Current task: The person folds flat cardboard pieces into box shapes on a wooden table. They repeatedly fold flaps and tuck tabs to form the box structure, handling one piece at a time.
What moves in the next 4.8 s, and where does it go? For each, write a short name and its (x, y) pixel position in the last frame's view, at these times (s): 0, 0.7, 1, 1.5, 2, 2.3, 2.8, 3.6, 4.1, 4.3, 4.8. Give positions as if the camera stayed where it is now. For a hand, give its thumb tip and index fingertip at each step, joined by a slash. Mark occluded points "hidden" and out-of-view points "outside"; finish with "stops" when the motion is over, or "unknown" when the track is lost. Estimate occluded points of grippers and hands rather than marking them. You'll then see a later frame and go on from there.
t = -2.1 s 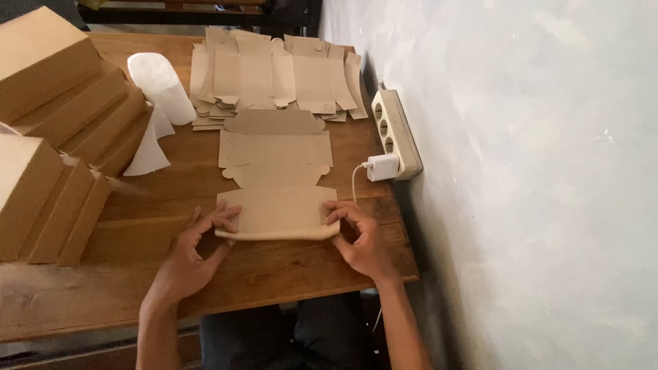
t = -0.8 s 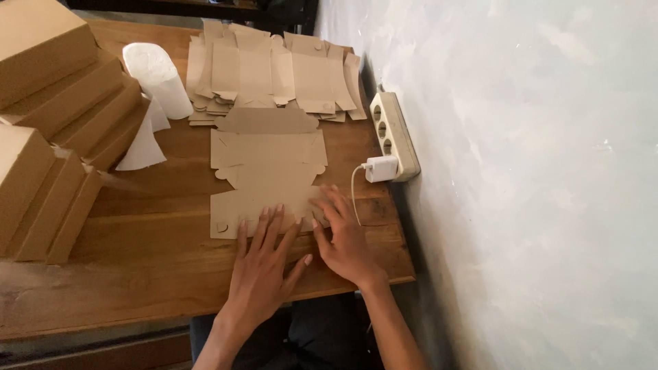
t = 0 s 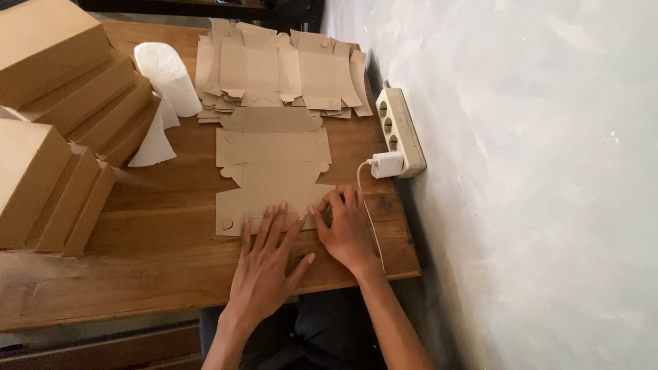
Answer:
left hand: (312, 257)/(303, 217) (312, 257)/(302, 218) (312, 257)/(302, 218) (311, 258)/(302, 220) (312, 257)/(302, 218) (312, 258)/(302, 220) (312, 257)/(302, 218) (311, 256)/(300, 217) (311, 260)/(297, 215) (311, 259)/(294, 214) (309, 267)/(241, 202)
right hand: (311, 208)/(322, 210) (309, 207)/(319, 211) (313, 220)/(314, 213) (314, 207)/(317, 205) (315, 210)/(316, 203) (314, 209)/(315, 201) (312, 207)/(315, 203) (312, 208)/(310, 197) (320, 228)/(301, 199) (318, 221)/(301, 199) (275, 210)/(281, 182)

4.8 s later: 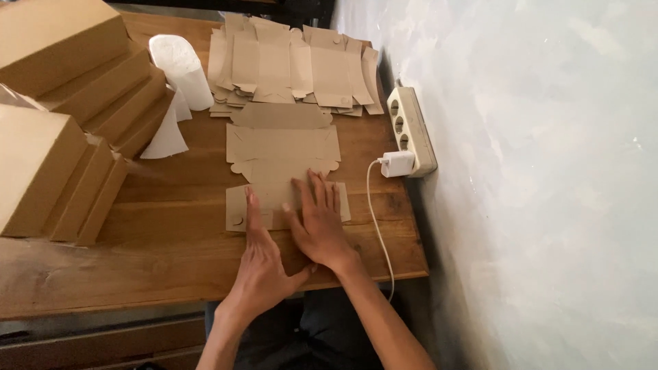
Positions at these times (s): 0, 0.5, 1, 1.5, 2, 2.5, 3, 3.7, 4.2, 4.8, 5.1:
left hand: (318, 264)/(253, 198) (262, 230)/(263, 218) (252, 213)/(250, 216) (250, 228)/(247, 231) (255, 209)/(246, 211) (253, 225)/(246, 228) (252, 215)/(247, 217) (251, 222)/(244, 219) (253, 215)/(248, 222) (253, 216)/(247, 212) (252, 217)/(248, 213)
right hand: (286, 207)/(292, 179) (266, 220)/(292, 203) (272, 224)/(296, 211) (271, 223)/(294, 217) stops

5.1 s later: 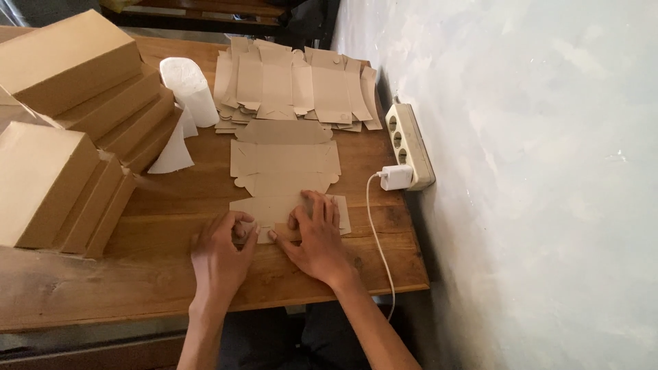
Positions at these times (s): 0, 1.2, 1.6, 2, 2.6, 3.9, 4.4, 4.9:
left hand: (255, 230)/(250, 226) (255, 232)/(249, 229) (255, 222)/(248, 220) (253, 235)/(249, 228) (254, 236)/(251, 233) (251, 245)/(266, 230) (323, 252)/(315, 220) (321, 254)/(308, 214)
right hand: (275, 236)/(295, 230) (272, 232)/(294, 228) (274, 235)/(295, 230) (274, 235)/(295, 229) (276, 231)/(293, 227) (334, 227)/(339, 202) (346, 223)/(343, 205) (344, 227)/(338, 208)

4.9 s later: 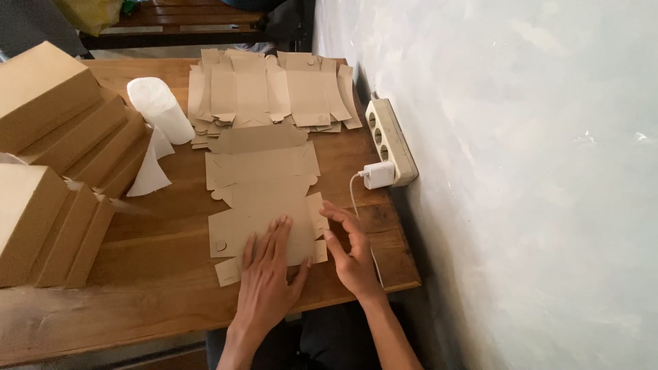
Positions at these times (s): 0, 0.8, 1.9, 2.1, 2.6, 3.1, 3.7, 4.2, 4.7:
left hand: (307, 260)/(289, 221) (307, 260)/(295, 227) (305, 277)/(294, 239) stops
right hand: (325, 231)/(318, 212) (318, 245)/(307, 217) (302, 229)/(313, 195) (306, 244)/(320, 208) (305, 213)/(319, 187) (304, 242)/(322, 205) (303, 211)/(318, 183) (302, 248)/(318, 208) (303, 212)/(321, 181)

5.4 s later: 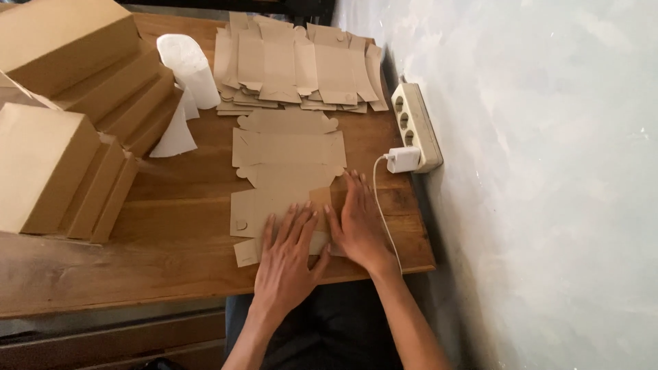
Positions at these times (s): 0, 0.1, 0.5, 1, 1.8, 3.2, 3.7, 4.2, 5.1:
right hand: (327, 206)/(344, 174) (327, 196)/(343, 167) (326, 205)/(342, 173) (327, 204)/(342, 173) (331, 223)/(353, 187) (325, 219)/(329, 185) (325, 224)/(330, 185) (325, 222)/(331, 184) (332, 214)/(330, 183)

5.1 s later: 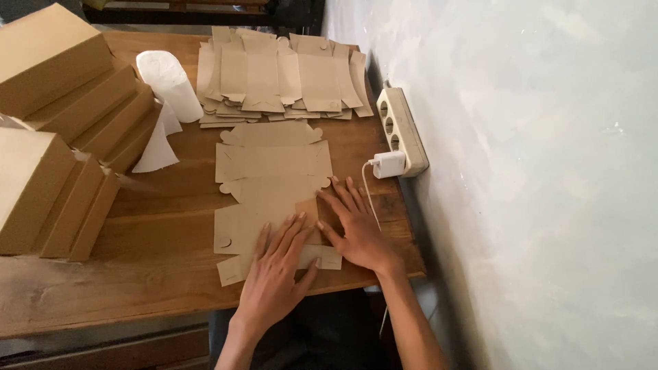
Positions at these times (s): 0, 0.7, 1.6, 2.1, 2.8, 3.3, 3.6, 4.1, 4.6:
flat brown cardboard box blank: (273, 198) (273, 198) (274, 198) (274, 199) (272, 196) (274, 195) (293, 206) (301, 212) (302, 211)
left hand: (319, 260)/(314, 223) (319, 259)/(311, 220) (319, 258)/(308, 218) (319, 258)/(306, 219) (260, 261)/(208, 231) (261, 261)/(242, 229) (279, 276)/(275, 249) (278, 266)/(267, 237) (272, 228)/(229, 203)
right hand: (317, 221)/(315, 190) (312, 202)/(327, 188) (314, 226)/(331, 180) (311, 194)/(334, 166) (310, 235)/(319, 184) (302, 239)/(278, 202) (297, 235)/(298, 218) (285, 240)/(286, 205) (285, 241)/(287, 211)

